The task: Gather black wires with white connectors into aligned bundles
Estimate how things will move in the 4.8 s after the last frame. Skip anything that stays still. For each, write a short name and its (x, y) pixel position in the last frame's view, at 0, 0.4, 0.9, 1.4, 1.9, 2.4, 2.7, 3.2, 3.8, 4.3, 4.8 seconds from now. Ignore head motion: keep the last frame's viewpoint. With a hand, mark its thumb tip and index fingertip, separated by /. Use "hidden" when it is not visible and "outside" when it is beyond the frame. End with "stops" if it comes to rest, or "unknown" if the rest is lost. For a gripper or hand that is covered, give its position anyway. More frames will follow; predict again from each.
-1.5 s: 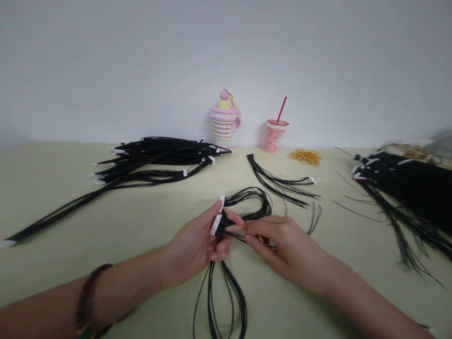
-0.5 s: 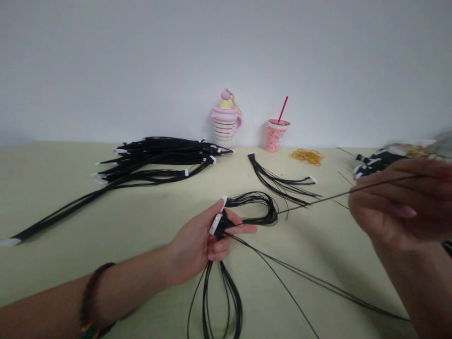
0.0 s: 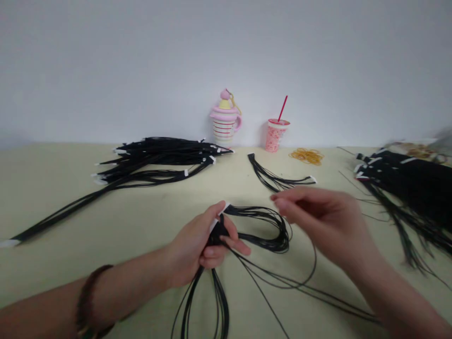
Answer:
left hand: (225, 203)/(232, 233) (227, 207)/(234, 241) (231, 210)/(236, 252) (232, 206)/(246, 236) (224, 203)/(239, 222) (224, 202)/(240, 223) (225, 202)/(240, 223) (223, 201)/(241, 222) (224, 202)/(241, 224) (224, 201)/(238, 221) (226, 205)/(238, 232)
right hand: (282, 203)/(279, 207) (247, 235)/(241, 247) (246, 236)/(240, 249) (290, 181)/(285, 196) (253, 233)/(262, 240) (251, 244)/(236, 246) (265, 239)/(255, 248) (247, 249)/(253, 265) (250, 242)/(258, 253) (314, 213)/(317, 235) (331, 164)/(330, 170)

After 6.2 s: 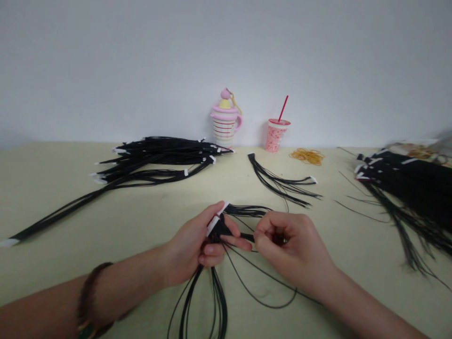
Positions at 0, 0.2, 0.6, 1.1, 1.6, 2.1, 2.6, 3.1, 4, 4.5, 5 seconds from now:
black wire harness with white connectors: (223, 230) (223, 230) (225, 241) (227, 242) (227, 244) (229, 245) (226, 230) (224, 225) (225, 226) (223, 233) (222, 234)
left hand: (225, 206)/(234, 232) (226, 206)/(235, 234) (233, 211)/(239, 247) (234, 215)/(241, 255) (235, 215)/(242, 259) (235, 212)/(248, 255) (229, 205)/(240, 233) (224, 203)/(236, 222) (226, 203)/(237, 225) (226, 207)/(235, 238) (225, 208)/(235, 241)
right hand: (260, 238)/(260, 250) (259, 238)/(259, 250) (250, 236)/(248, 246) (248, 239)/(250, 254) (245, 240)/(252, 258) (249, 221)/(249, 231) (279, 191)/(278, 197) (263, 244)/(268, 259) (396, 147)/(390, 143) (255, 242)/(258, 259) (257, 242)/(256, 257)

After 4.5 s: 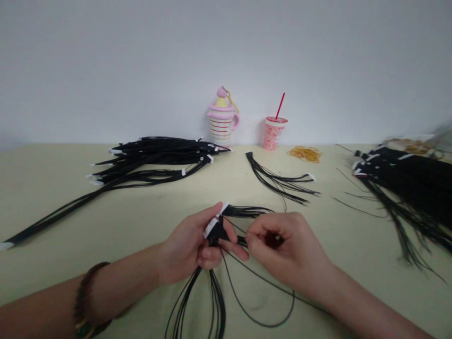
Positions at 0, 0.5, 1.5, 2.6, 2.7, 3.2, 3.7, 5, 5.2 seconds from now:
black wire harness with white connectors: (220, 232) (220, 233) (221, 247) (219, 220) (218, 221) (221, 237) stops
left hand: (224, 205)/(232, 236) (222, 207)/(232, 239) (231, 219)/(235, 266) (219, 201)/(227, 212) (220, 201)/(228, 213) (227, 207)/(235, 242) (228, 208)/(234, 248) (227, 207)/(234, 252) (228, 207)/(235, 253)
right hand: (252, 240)/(255, 257) (254, 240)/(253, 255) (241, 244)/(246, 262) unknown

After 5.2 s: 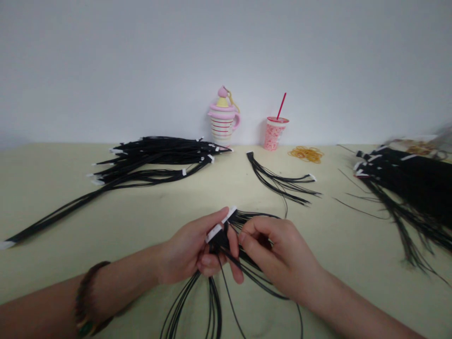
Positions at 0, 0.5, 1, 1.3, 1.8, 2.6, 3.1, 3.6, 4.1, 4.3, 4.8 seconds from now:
black wire harness with white connectors: (222, 240) (223, 240) (222, 240) (221, 240) (222, 240) (223, 243) (222, 247) (216, 218) (240, 276) (245, 266) (240, 273)
left hand: (229, 208)/(236, 254) (228, 208)/(236, 254) (227, 208)/(235, 252) (228, 208)/(236, 254) (229, 208)/(235, 253) (229, 210)/(235, 258) (232, 213)/(236, 266) (215, 194)/(222, 220) (240, 226)/(246, 252) (233, 226)/(247, 246) (243, 224)/(245, 245)
right hand: (244, 242)/(243, 258) (248, 234)/(248, 247) (246, 238)/(245, 252) (245, 239)/(245, 255) (246, 234)/(246, 250) (243, 239)/(240, 256) (242, 240)/(244, 257) (258, 218)/(264, 221) (249, 258)/(243, 247) (256, 226)/(266, 232) (255, 221)/(257, 220)

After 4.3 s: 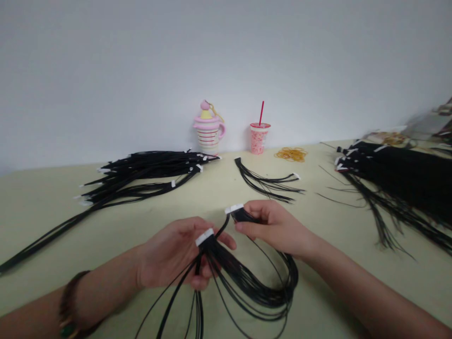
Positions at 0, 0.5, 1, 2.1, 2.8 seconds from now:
black wire harness with white connectors: (229, 266) (223, 273) (233, 258) (218, 190) (175, 172)
right hand: (238, 227)/(248, 232) (234, 223)/(238, 221) (252, 205)/(245, 197) (273, 199)/(269, 189) unknown

